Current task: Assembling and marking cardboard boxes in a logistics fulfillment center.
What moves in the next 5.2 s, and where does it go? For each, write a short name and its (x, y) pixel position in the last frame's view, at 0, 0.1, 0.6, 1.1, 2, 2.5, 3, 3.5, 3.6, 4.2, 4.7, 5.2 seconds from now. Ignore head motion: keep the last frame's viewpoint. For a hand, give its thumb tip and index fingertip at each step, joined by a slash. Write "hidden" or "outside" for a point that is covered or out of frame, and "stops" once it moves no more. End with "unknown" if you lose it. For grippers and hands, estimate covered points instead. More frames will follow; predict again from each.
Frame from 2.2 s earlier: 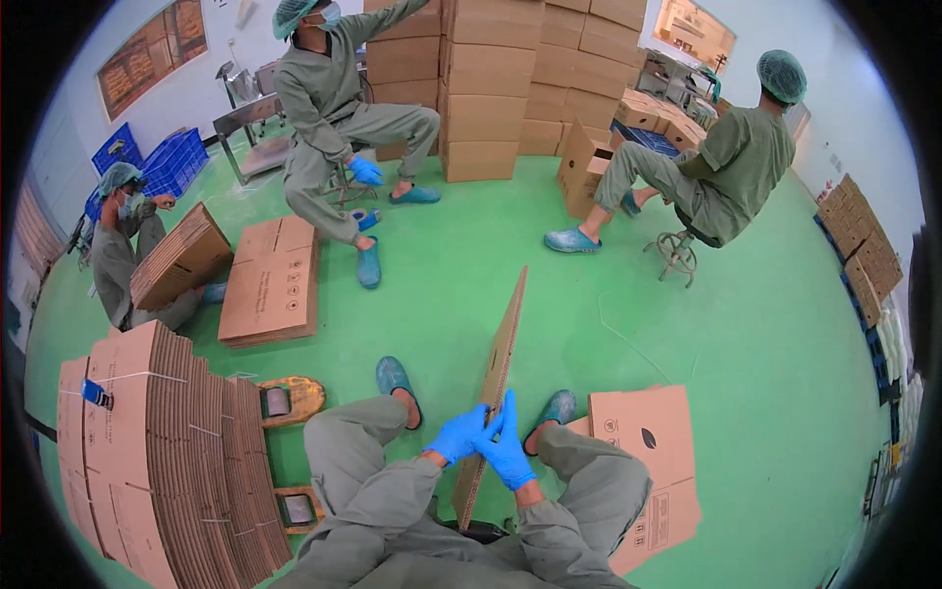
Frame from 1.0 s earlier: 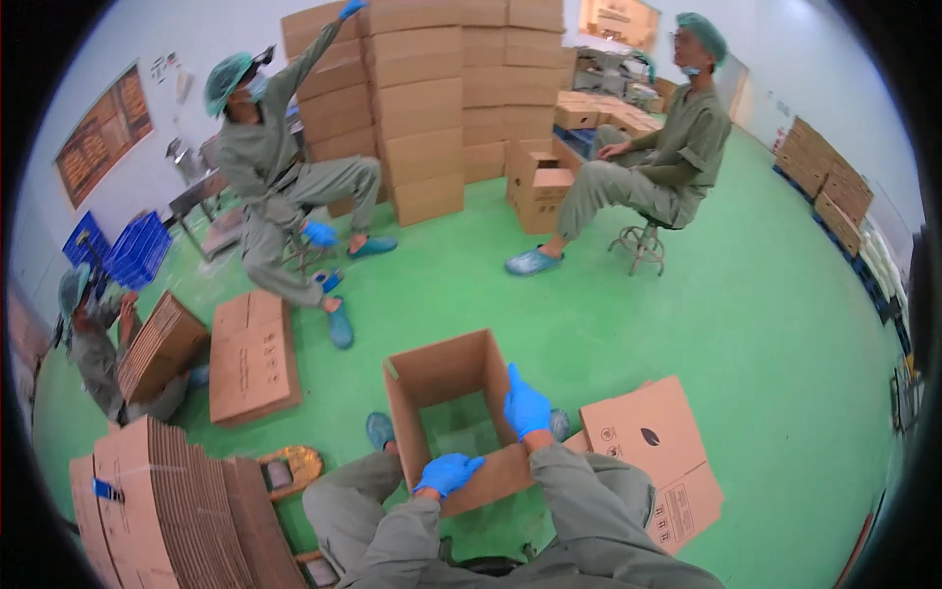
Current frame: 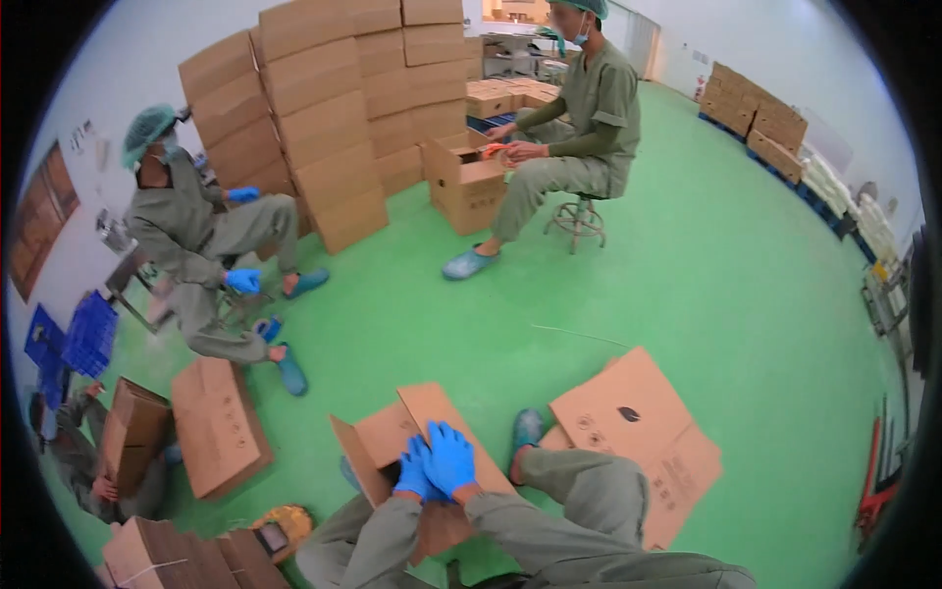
brown printed cardboard box: (419, 468) (441, 475) (453, 468) (452, 499) (315, 291) stops
brown printed cardboard box: (640, 439) (640, 439) (640, 439) (640, 439) (644, 451) (648, 361) (393, 307) (462, 453) (465, 450) (463, 449) (443, 469) (448, 471)
left hand: (454, 496)/(434, 449) (434, 490)/(427, 455) (460, 450)/(445, 424) (497, 496)/(473, 454) (401, 456)/(390, 437) (463, 440)/(456, 418) (296, 472)/(295, 433) (464, 433)/(453, 432) (462, 414)/(450, 414) (413, 484)/(396, 464) (485, 511)/(471, 517) (459, 428)/(420, 384)
right hand: (443, 445)/(448, 425) (439, 454)/(449, 435) (487, 435)/(474, 432) (652, 474)/(654, 474) (627, 518)/(632, 499) (749, 446)/(750, 414) (605, 366)/(614, 320) (459, 501)/(477, 457) (467, 493)/(481, 454) (522, 429)/(522, 401) (498, 422)/(482, 390) (502, 434)/(488, 402)

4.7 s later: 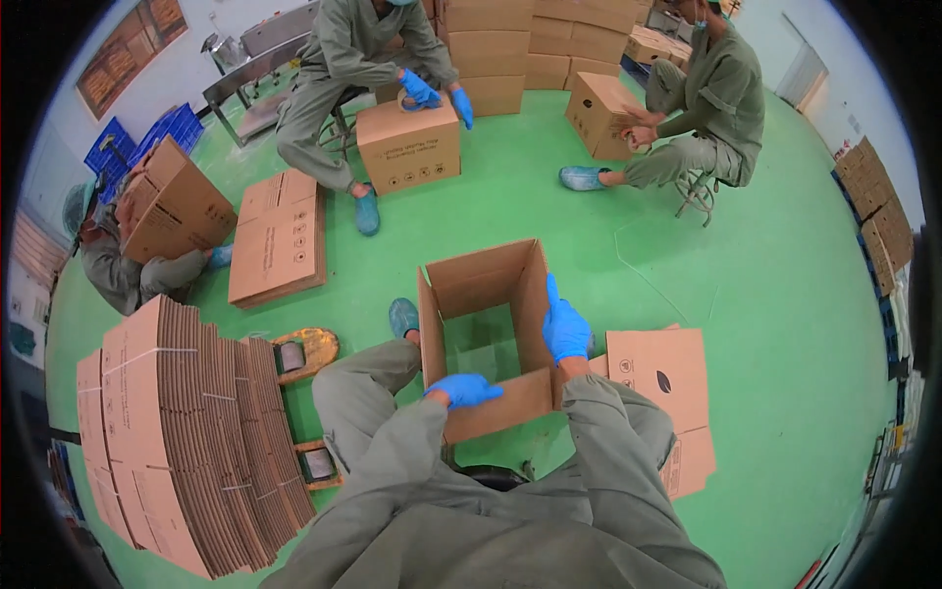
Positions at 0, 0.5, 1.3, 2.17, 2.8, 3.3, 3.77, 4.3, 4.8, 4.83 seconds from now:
brown printed cardboard box: (487, 339) (494, 343) (492, 363) (534, 239) (609, 127) stops
brown printed cardboard box: (661, 405) (661, 405) (661, 405) (682, 412) (626, 422) (716, 376) (680, 163) (486, 337) (508, 338) (512, 338)
left hand: (508, 395)/(488, 398) (521, 305)/(504, 248) (458, 346)/(459, 298) (552, 201)/(538, 171) (471, 367)/(479, 345) (505, 360)/(505, 341) (509, 239)/(479, 189) (509, 312)/(497, 303) (475, 334)/(473, 304) (471, 341)/(470, 309)
right hand: (557, 316)/(557, 279) (555, 329)/(557, 292) (501, 351)/(514, 329) (666, 461)/(670, 461) (584, 491)/(601, 479) (727, 440)/(732, 413) (809, 374)/(819, 313) (476, 384)/(500, 340) (549, 374)/(560, 354) (567, 368)/(576, 348)

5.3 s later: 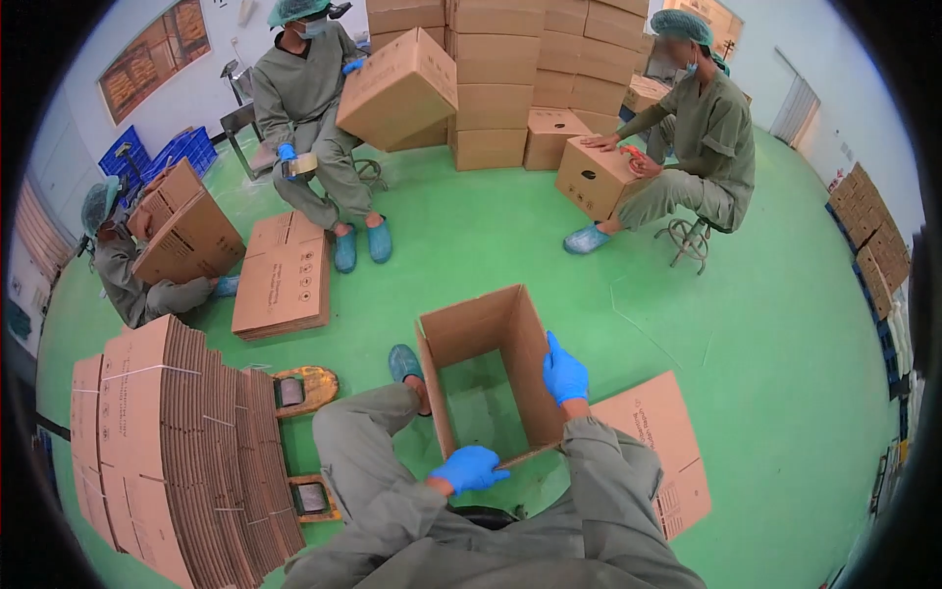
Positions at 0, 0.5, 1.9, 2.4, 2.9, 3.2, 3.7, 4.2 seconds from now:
brown printed cardboard box: (489, 380) (472, 390) (492, 420) (482, 413) (461, 277) (458, 236) stops
left hand: (508, 474)/(491, 465) (496, 437)/(488, 422) (453, 409)/(450, 381) (496, 384)/(493, 354) (523, 360)/(520, 314) (454, 386)/(446, 359) (450, 423)/(444, 402) (463, 437)/(458, 418)
right hand: (550, 355)/(553, 333) (542, 366)/(546, 346) (496, 404)/(507, 380) (512, 437)/(524, 410) (527, 306)/(540, 284) (625, 397)/(636, 380) (597, 501)/(617, 477) (600, 496)/(623, 475)

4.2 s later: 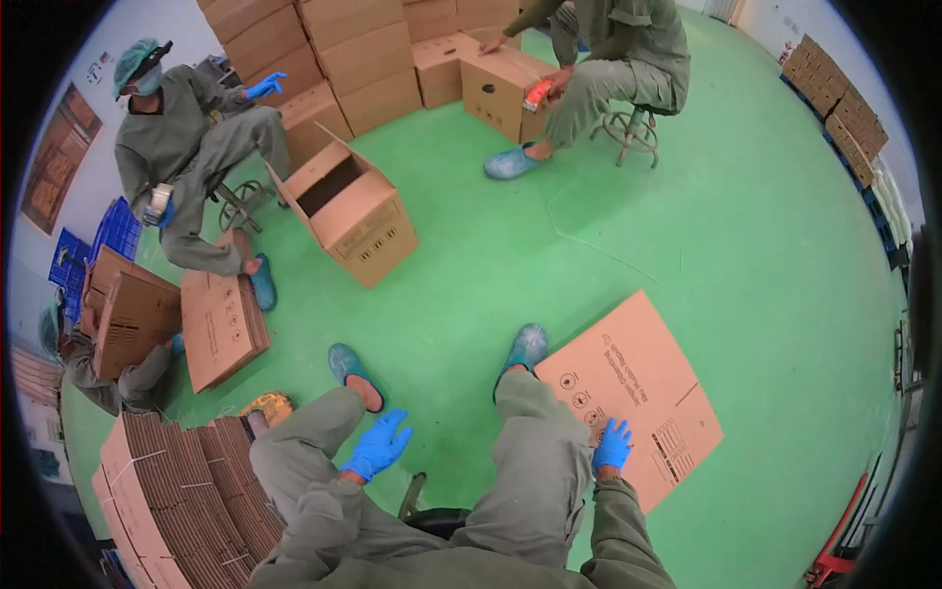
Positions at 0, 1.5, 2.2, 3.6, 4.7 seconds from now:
brown printed cardboard box: (633, 395) (660, 409) (434, 124) (408, 383) (437, 365)
left hand: (405, 434)/(398, 413) (431, 439)/(428, 421) (307, 369)/(312, 303) (416, 310)/(415, 317) (379, 424)/(363, 392)
right hand: (591, 448)/(612, 419) (704, 440)/(713, 426) unknown

